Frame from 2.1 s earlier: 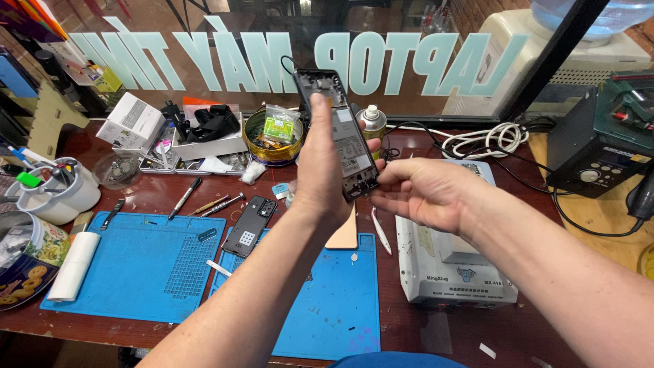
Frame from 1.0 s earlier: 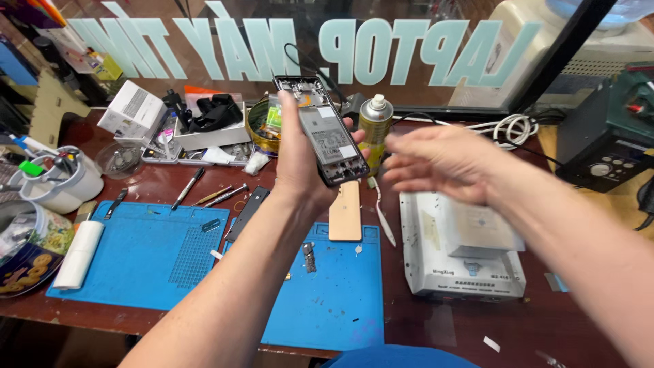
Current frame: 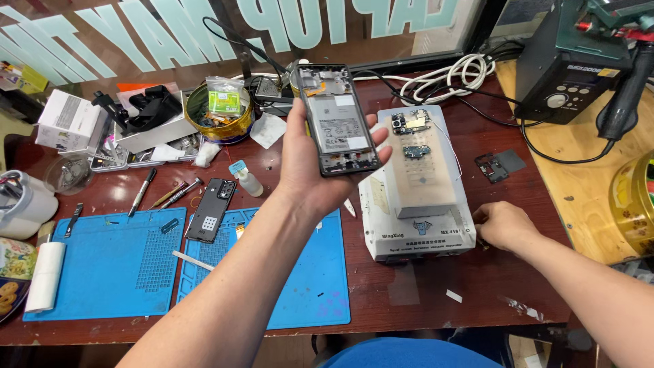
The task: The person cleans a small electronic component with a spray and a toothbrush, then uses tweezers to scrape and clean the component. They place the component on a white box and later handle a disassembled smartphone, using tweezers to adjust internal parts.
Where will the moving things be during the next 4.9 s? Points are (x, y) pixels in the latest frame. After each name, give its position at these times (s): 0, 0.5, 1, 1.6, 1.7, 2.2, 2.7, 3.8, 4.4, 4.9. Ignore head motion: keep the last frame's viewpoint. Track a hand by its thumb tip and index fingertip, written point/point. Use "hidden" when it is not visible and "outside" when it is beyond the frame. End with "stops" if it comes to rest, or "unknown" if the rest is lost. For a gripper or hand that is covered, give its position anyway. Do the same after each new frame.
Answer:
disassembled smartphone: (337, 120) (202, 140) (178, 140) (156, 110) (157, 105) (205, 78) stops
long metal tweezers: (196, 262) (196, 262) (196, 262) (243, 91) (215, 57) (240, 29) (271, 46) (257, 44) (261, 42) (266, 26)
left hand: (297, 97)/(359, 102) (159, 126)/(221, 116) (136, 125)/(193, 116) (105, 103)/(175, 86) (102, 99)/(173, 78) (143, 69)/(229, 49) (146, 69)/(227, 48) (141, 58)/(228, 52) stops
right hand: (474, 226)/(476, 218) (381, 87)/(380, 94) (261, 230)/(267, 213) (248, 124)/(251, 123) (255, 72)/(253, 74) (258, 62)/(267, 65) (261, 91)/(271, 84) (249, 97)/(256, 100) (250, 98)/(257, 100) (256, 81)/(263, 90)

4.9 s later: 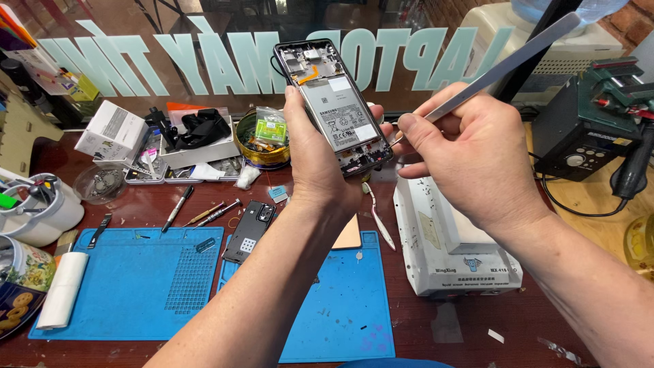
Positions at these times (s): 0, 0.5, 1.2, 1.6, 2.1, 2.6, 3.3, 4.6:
disassembled smartphone: (333, 107) (335, 106) (341, 107) (343, 111) (346, 115) (349, 111) (353, 151) (325, 148)
long metal tweezers: (487, 79) (482, 81) (492, 78) (495, 83) (504, 88) (533, 104) (516, 114) (482, 104)
left hand: (287, 89)/(355, 89) (290, 89)/(356, 89) (296, 86)/(360, 85) (299, 90)/(362, 91) (304, 92)/(366, 92) (300, 96)/(372, 92) (301, 138)/(372, 123) (272, 133)/(340, 122)
right hand: (407, 118)/(406, 126) (400, 125)/(402, 128) (409, 123)/(408, 126) (410, 127)/(411, 131) (419, 129)/(419, 134) (440, 122)/(439, 126) (454, 121)/(442, 124) (424, 123)/(415, 127)

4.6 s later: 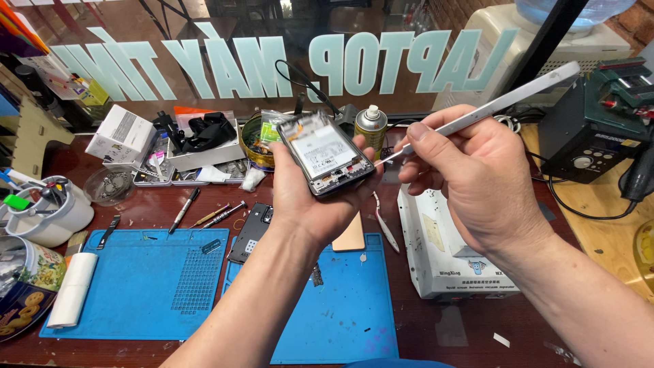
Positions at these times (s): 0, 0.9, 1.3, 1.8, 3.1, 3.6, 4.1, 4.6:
disassembled smartphone: (326, 153) (302, 162) (271, 179) (285, 175) (307, 145) (301, 134) (307, 134) (311, 138)
long metal tweezers: (478, 113) (359, 259) (347, 285) stops
white and pink toothbrush: (384, 223) (384, 223) (364, 198) (377, 186) (374, 108) (374, 109) (333, 167) (351, 152)
left hand: (272, 139)/(340, 128) (261, 146)/(316, 144) (230, 162)/(288, 160) (250, 155)/(304, 163) (269, 128)/(319, 120) (258, 121)/(315, 110) (266, 122)/(325, 113) (268, 119)/(330, 109)
right hand: (422, 130)/(414, 133) (372, 290)/(376, 284) (376, 219)/(383, 216) (380, 195)/(386, 191) (380, 118)/(374, 105) (382, 122)/(375, 106) (350, 186)/(322, 152) (383, 178)/(355, 141)

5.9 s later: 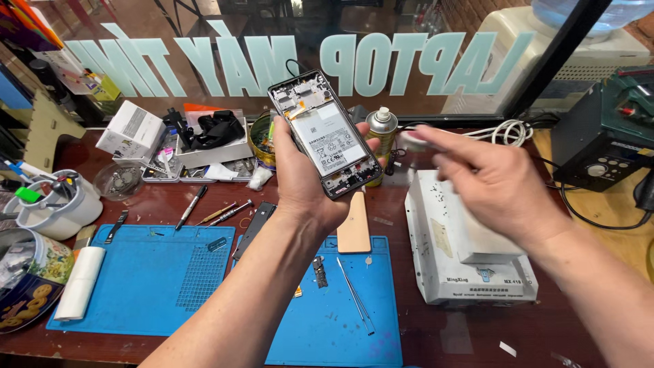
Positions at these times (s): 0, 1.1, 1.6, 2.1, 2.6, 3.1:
disassembled smartphone: (325, 134) (335, 159) (325, 159) (326, 155) (338, 160) (342, 165)
white and pink toothbrush: (419, 141) (452, 124) (388, 109) (384, 114) (314, 158) (368, 129)
left hand: (279, 116)/(341, 106) (292, 144)/(350, 133) (298, 153)/(330, 138) (303, 153)/(334, 135) (309, 159)/(332, 150) (321, 159)/(346, 146)
right hand: (426, 162)/(402, 129) (453, 142)/(446, 116) (399, 120)/(390, 99) (392, 126)/(383, 108) (362, 187)/(317, 147) (402, 160)/(369, 118)

